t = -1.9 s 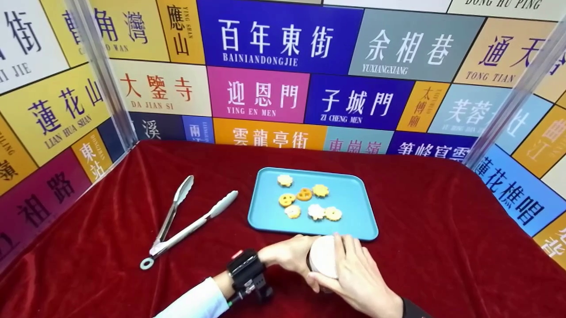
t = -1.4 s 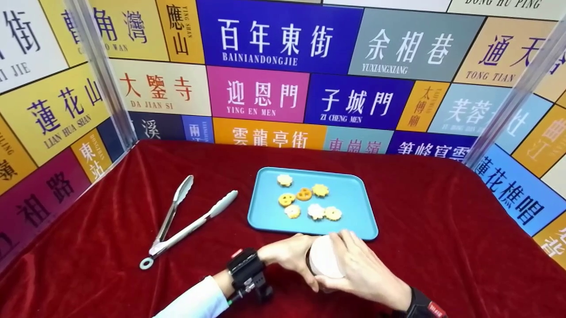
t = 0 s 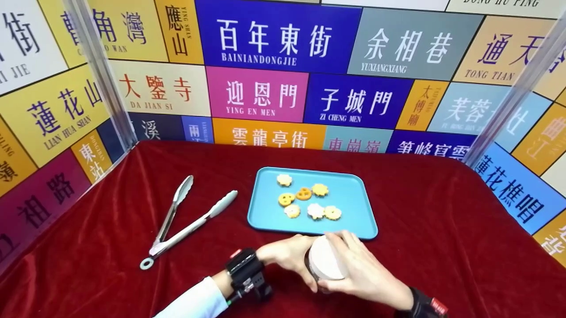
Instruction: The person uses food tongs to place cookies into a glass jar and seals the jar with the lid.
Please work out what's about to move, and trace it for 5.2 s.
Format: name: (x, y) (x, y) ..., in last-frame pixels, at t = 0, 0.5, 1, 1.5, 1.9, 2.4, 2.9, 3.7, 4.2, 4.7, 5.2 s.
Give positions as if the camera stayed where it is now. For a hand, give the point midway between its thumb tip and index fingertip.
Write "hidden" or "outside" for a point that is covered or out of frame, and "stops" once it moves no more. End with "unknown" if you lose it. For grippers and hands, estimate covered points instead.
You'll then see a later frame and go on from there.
white round jar lid: (331, 256) (331, 257) (330, 256) (331, 254) (354, 248) (373, 259) (372, 267) (378, 266) stops
metal tongs with pale blue tips: (180, 225) (180, 225) (180, 225) (180, 225) (180, 225) (180, 225) (180, 225) (180, 225) (180, 226) (200, 194) (235, 189)
left hand: (331, 265) (329, 267) (331, 266) (331, 265) (329, 268) (330, 268) (330, 268) (223, 205) (196, 222) (208, 191) (249, 189)
right hand: (326, 254) (327, 256) (324, 251) (327, 251) (349, 242) (369, 253) (363, 260) (331, 257) unknown

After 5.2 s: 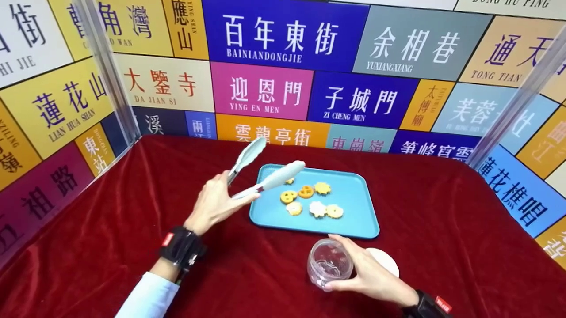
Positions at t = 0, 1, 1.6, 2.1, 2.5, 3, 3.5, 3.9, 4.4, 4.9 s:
metal tongs with pale blue tips: (239, 185) (254, 200) (252, 199) (257, 197) (271, 217) (279, 230) (280, 232) (265, 202) (261, 207) (263, 209)
yellow cookie with three holes: (288, 197) (288, 197) (289, 193) (310, 191) (327, 228) (334, 253) (328, 270) stops
left hand: (252, 185) (260, 203) (262, 200) (266, 195) (277, 214) (285, 228) (284, 226) (272, 201) (268, 210) (267, 212)

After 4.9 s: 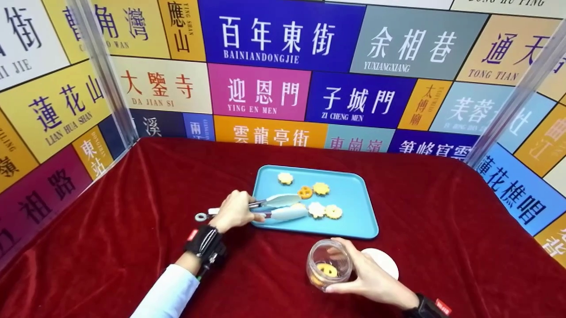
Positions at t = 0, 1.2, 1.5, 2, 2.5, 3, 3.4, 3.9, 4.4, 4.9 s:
metal tongs with pale blue tips: (261, 210) (267, 206) (274, 218) (283, 234) (283, 237) (283, 230) (273, 205) (280, 211) (281, 212) (274, 209)
pale flower-shaped cookie: (299, 208) (321, 209) (330, 232) (338, 258) (333, 264) (327, 269) stops
left hand: (266, 213) (276, 204) (281, 216) (289, 231) (289, 233) (289, 226) (279, 208) (284, 213) (284, 216) (280, 212)

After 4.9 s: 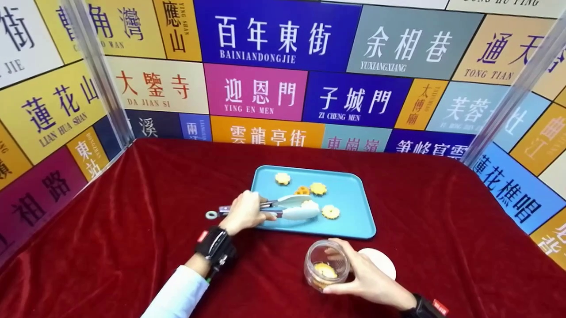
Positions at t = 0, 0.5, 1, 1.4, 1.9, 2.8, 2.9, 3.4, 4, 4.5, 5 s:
metal tongs with pale blue tips: (272, 209) (267, 205) (271, 217) (274, 223) (274, 231) (279, 228) (280, 221) (280, 210) (293, 212) (294, 211) (289, 209)
white-topped flower-shaped cookie: (310, 207) (314, 205) (324, 225) (329, 237) (329, 250) (328, 266) stops
left hand: (277, 213) (276, 205) (280, 214) (282, 221) (282, 228) (286, 225) (287, 220) (283, 212) (297, 216) (299, 215) (294, 213)

